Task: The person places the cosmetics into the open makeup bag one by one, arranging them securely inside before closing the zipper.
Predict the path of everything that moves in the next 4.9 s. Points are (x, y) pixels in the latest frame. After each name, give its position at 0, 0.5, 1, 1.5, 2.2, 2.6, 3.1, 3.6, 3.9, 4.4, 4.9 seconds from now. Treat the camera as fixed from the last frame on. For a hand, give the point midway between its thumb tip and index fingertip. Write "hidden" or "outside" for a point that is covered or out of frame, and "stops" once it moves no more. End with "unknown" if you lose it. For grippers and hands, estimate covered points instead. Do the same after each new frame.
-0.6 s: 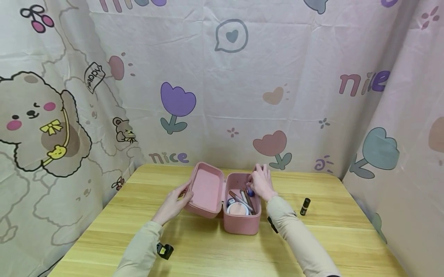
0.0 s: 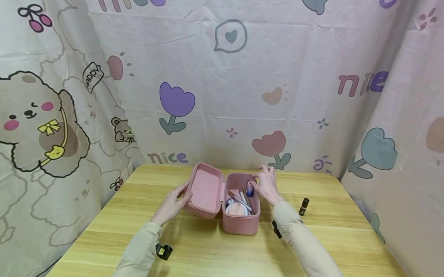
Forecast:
black lipstick tube: (304, 206) (304, 206) (304, 206) (304, 206) (304, 206) (304, 206) (303, 207) (303, 207) (303, 206) (297, 201) (290, 193)
right hand: (246, 181) (252, 178) (266, 176) (292, 179) (313, 184) (304, 196) (303, 204) (303, 204) (302, 203) (298, 197) (292, 191)

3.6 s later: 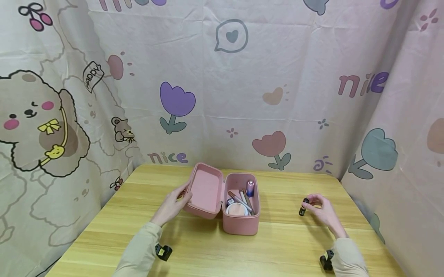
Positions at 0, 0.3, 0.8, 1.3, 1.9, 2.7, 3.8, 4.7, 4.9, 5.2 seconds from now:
black lipstick tube: (304, 207) (303, 206) (298, 201) (290, 194) (281, 187) (265, 175) (242, 169) (235, 179) (235, 182) (236, 185)
right hand: (303, 204) (302, 203) (299, 198) (292, 192) (283, 184) (267, 173) (241, 165) (233, 175) stops

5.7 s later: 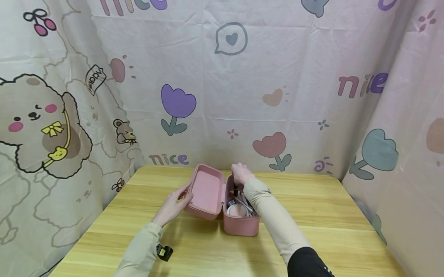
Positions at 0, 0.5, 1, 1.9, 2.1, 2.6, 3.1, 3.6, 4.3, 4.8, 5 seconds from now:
right hand: (232, 180) (235, 182) (234, 184) (254, 196) (253, 200) (251, 204) stops

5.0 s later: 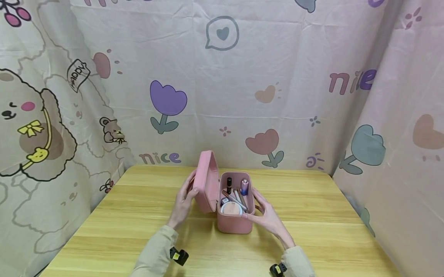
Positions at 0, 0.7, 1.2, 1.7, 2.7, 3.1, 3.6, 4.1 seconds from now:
pink makeup case with zippered lid: (227, 198) (229, 198) (232, 197) (233, 197) (235, 199) stops
left hand: (192, 180) (202, 179) (211, 180) (215, 182) (213, 195) stops

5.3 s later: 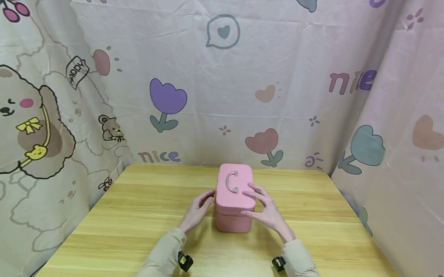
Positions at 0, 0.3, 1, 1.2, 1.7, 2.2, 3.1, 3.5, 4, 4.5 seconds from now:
left hand: (210, 196) (211, 201) (211, 204) (210, 205) (211, 206) (209, 210) (211, 218) (214, 222) (223, 225) (228, 225)

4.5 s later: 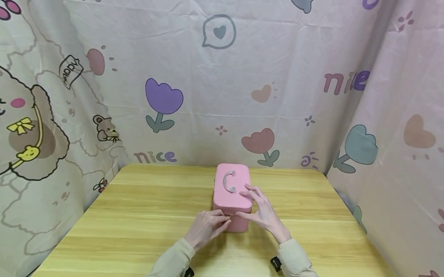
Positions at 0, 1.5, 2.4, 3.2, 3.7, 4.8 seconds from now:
left hand: (225, 225) (212, 191) (217, 191) stops
right hand: (234, 206) (234, 206) (234, 206) (237, 219) (224, 230) (229, 227)

